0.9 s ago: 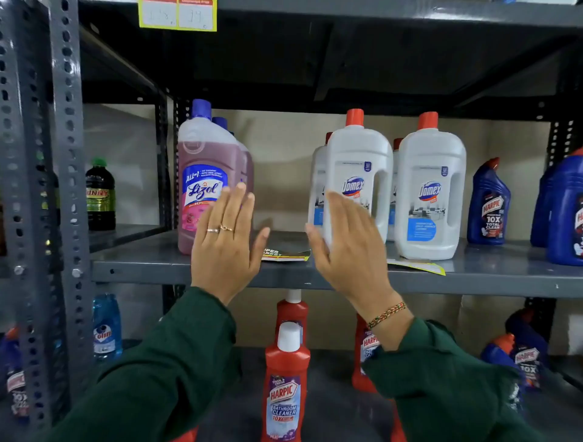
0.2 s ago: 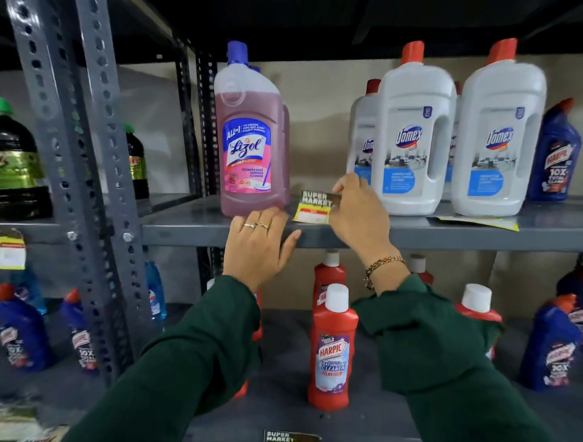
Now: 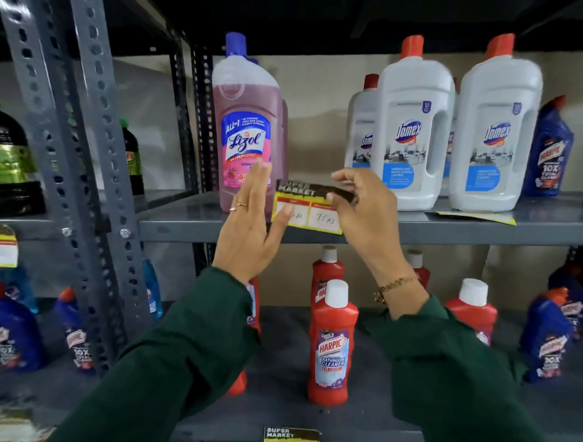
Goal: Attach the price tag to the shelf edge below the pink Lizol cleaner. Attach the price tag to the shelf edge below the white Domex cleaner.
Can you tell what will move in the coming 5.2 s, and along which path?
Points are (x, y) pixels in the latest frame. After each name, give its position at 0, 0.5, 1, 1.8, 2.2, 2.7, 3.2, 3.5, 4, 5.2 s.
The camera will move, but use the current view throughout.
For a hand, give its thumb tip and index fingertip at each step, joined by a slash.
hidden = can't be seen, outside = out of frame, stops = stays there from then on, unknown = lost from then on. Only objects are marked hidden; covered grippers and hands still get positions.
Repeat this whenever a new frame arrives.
yellow price tag (150/75 Rs): (310, 207) (266, 256) (259, 264) (256, 247) (259, 246) (253, 247) stops
yellow price tag (200/160 Rs): (475, 217) (475, 217) (475, 217) (475, 217) (475, 217) (475, 217) (435, 217) (461, 219) (457, 258) (445, 248)
left hand: (287, 202)/(272, 167) (248, 236)/(251, 230) (244, 241)/(245, 239) (247, 220)/(247, 208) (243, 215)/(247, 214) (198, 213)/(204, 178) (427, 209)/(414, 218) (449, 209)/(423, 207) (476, 236)/(459, 243) (472, 220)/(449, 218)
right hand: (330, 196)/(330, 177) (278, 230)/(278, 231) (273, 238)/(279, 240) (266, 221)/(293, 197) (274, 217)/(300, 211) (326, 204)/(323, 191) (469, 204)/(476, 207) (496, 204)/(504, 196) (502, 239)/(498, 238) (489, 223)/(504, 219)

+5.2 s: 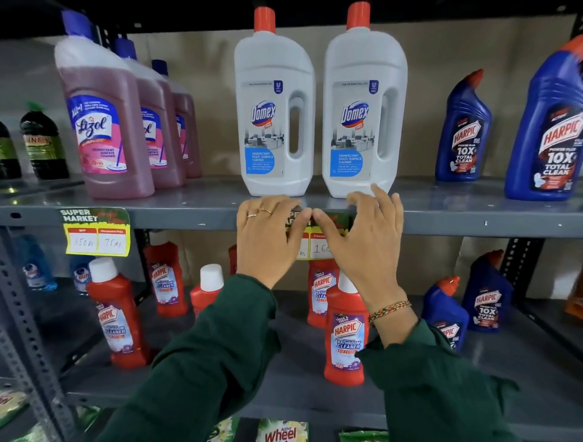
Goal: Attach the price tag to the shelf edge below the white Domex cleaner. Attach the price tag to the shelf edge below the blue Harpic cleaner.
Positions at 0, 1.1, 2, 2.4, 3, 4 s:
yellow price tag (200/160 Rs): (315, 235) (266, 233) stops
left hand: (303, 208)/(296, 205) (352, 190)/(351, 170) outside outside outside outside
right hand: (320, 210)/(348, 207) (425, 199)/(415, 186) outside outside outside outside

